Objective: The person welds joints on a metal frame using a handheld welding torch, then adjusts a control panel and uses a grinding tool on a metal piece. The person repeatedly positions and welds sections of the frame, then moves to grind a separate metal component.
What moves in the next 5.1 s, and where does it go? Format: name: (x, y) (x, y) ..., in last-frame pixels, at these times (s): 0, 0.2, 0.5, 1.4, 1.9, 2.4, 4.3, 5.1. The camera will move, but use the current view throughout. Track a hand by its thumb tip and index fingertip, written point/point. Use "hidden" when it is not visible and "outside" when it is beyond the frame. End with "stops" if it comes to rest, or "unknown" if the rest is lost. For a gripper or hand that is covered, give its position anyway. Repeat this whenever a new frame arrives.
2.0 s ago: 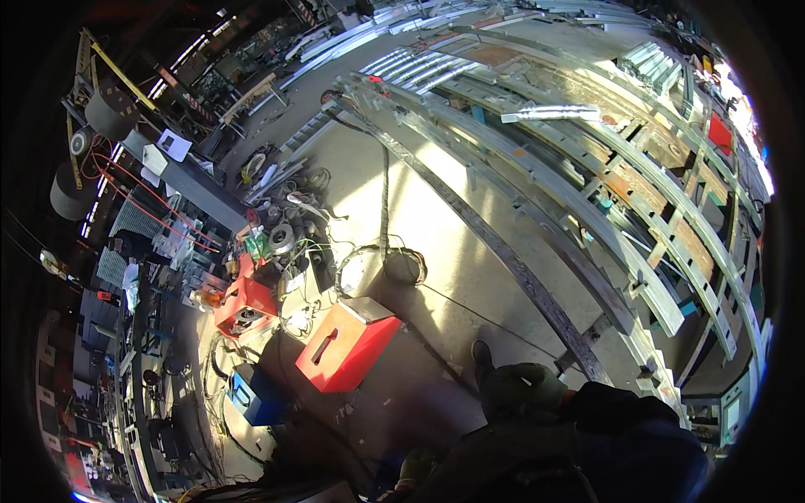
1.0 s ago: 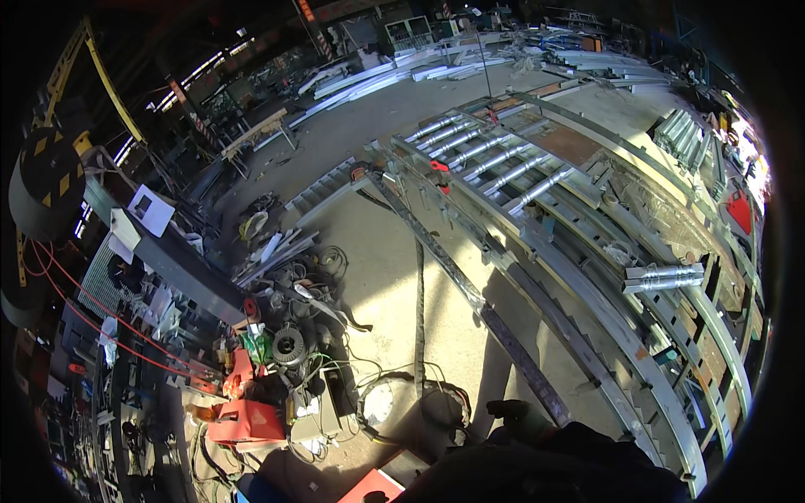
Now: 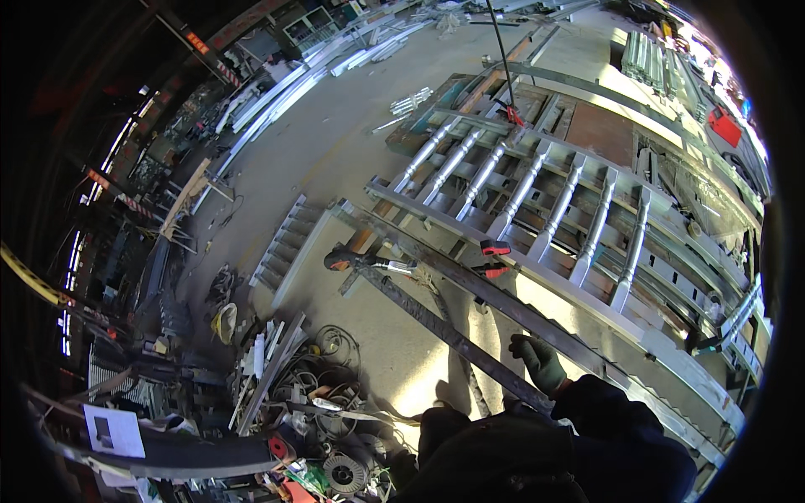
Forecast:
metal-handled hammer: hidden hidden (516, 139) (516, 139) (497, 135) (476, 131) (463, 156) (429, 203)
left hand: (404, 446)/(405, 446) (379, 394)/(380, 393) (352, 284)/(357, 276) (489, 149)/(497, 125) (501, 139)/(508, 126) (464, 147)/(469, 145) (457, 157)/(464, 159) (418, 208)/(425, 200)
right hand: (524, 347)/(515, 340) (546, 326)/(542, 317) (548, 313)/(550, 304) (481, 182)/(512, 186) (483, 179)/(510, 177) (485, 180)/(511, 179) (482, 178)/(498, 189) (484, 180)/(501, 191)

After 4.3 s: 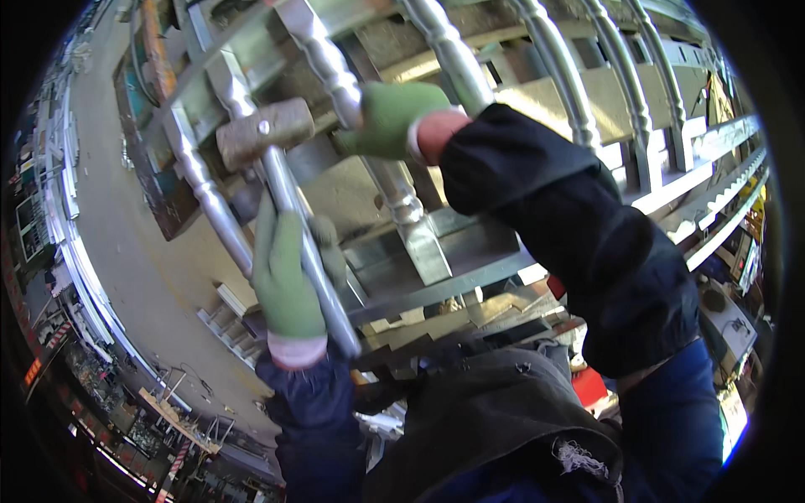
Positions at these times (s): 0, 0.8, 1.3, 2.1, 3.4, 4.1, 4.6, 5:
metal-handled hammer: (282, 180) (346, 284) (230, 135) (210, 116) (198, 148) stops
left hand: (281, 200)/(284, 169) (360, 324)/(333, 286) (236, 171)/(211, 154) (219, 132)/(195, 115) (282, 44)/(259, 33) (425, 281)/(390, 249) (439, 234)/(380, 196) (437, 235)/(380, 196)

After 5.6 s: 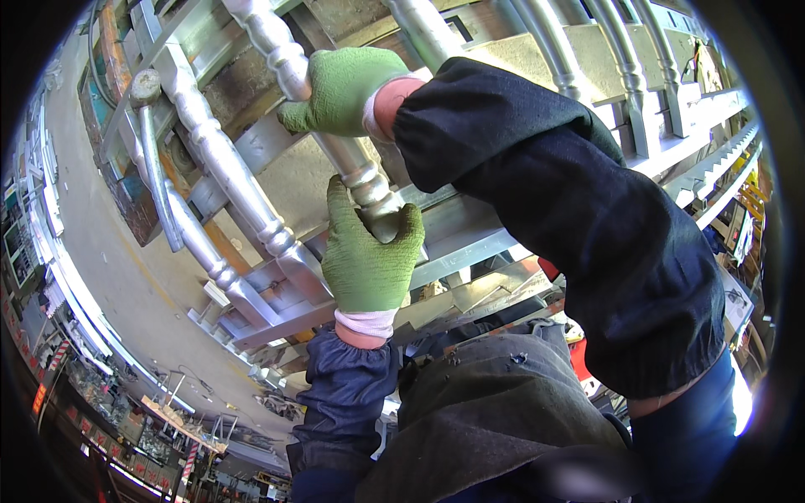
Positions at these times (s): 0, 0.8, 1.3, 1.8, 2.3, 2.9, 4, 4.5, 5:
silver handheld welding torch: hidden (406, 354) (404, 362) (402, 349) (459, 332) outside (254, 310) (264, 305) (266, 307)
left hand: (408, 212)/(341, 175) (434, 378)/(430, 364) (444, 346)/(423, 322) (438, 320)/(417, 307) (451, 353)/(437, 336) outside/(251, 494) (247, 363)/(256, 317) (256, 360)/(270, 313) (258, 361)/(270, 316)
right hand: (286, 124)/(322, 91) (294, 101)/(336, 84) (290, 93)/(339, 63) (288, 94)/(329, 69) (285, 97)/(331, 68) (302, 91)/(342, 33) (293, 114)/(331, 66) stops

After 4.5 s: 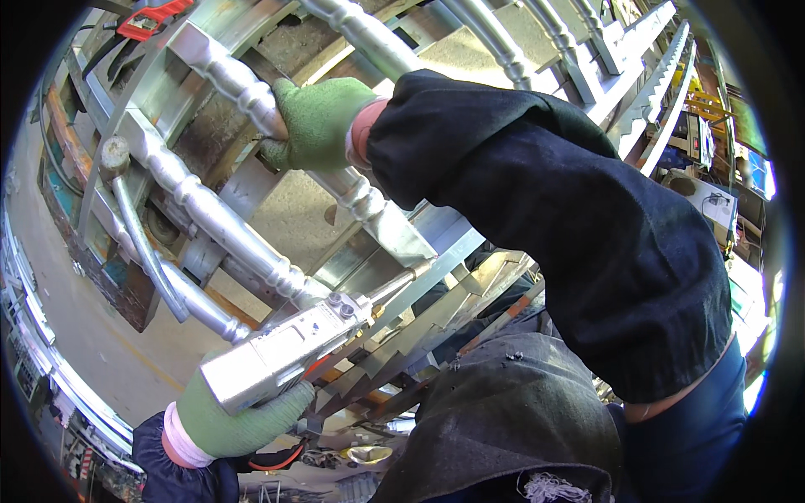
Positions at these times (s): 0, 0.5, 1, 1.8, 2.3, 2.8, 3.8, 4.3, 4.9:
silver handheld welding torch: (292, 347) (294, 348) (293, 350) (289, 356) (286, 361) (225, 399) hidden (87, 167) (109, 157)
left hand: (303, 403)/(302, 351) (305, 404)/(303, 354) (302, 405)/(302, 356) (298, 411)/(295, 360) (293, 418)/(291, 361) (240, 450)/(222, 398) unknown
right hand: (268, 155)/(290, 100) (269, 154)/(290, 105) (270, 152)/(290, 103) (275, 148)/(290, 103) (274, 147)/(290, 103) (274, 150)/(284, 104) (209, 92)/(230, 38) (212, 91)/(230, 41) (217, 87)/(232, 41)

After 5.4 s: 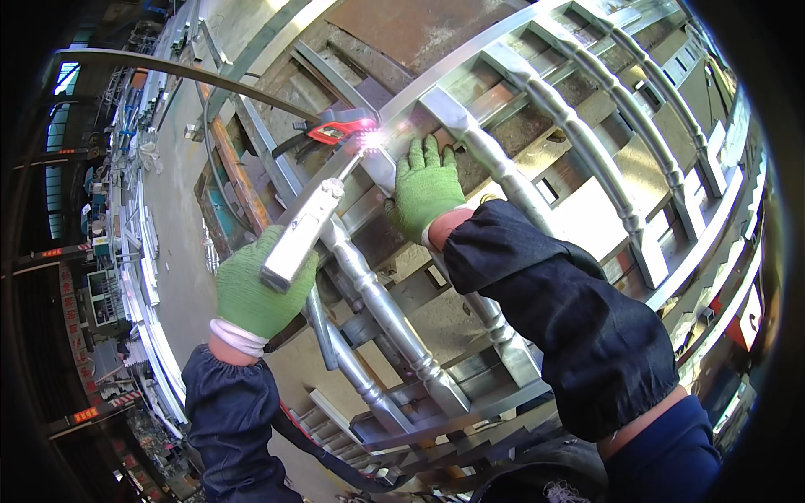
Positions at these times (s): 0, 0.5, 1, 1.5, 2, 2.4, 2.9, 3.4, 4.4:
silver handheld welding torch: (307, 229) (309, 229) (309, 231) (306, 233) (305, 233) (303, 236) (302, 238) (247, 343) (355, 502)
left hand: (305, 260)/(293, 239) (307, 259)/(294, 239) (308, 259)/(293, 241) (307, 260)/(292, 243) (305, 261)/(289, 244) (303, 263)/(285, 246) (300, 267)/(283, 247) (279, 385)/(258, 346) outside

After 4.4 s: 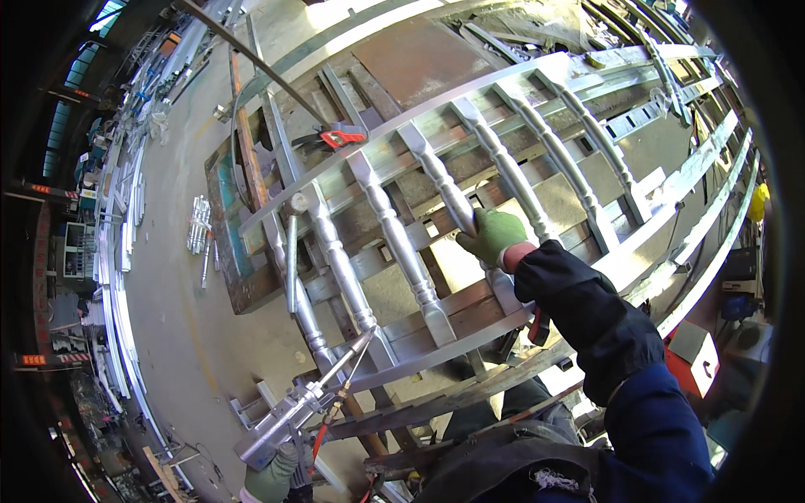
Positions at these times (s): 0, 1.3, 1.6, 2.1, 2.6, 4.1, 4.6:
silver handheld welding torch: (287, 421) (339, 318) (383, 311) (404, 319) (411, 323) (413, 330) (409, 332)
left hand: (281, 443)/(289, 430) (352, 344)/(343, 336) (388, 337)/(387, 318) (401, 351)/(412, 320) (406, 356)/(424, 329) stops
right hand: (460, 241)/(479, 226) (437, 211)/(452, 205) (436, 212)/(450, 207) (430, 215)/(445, 208) stops

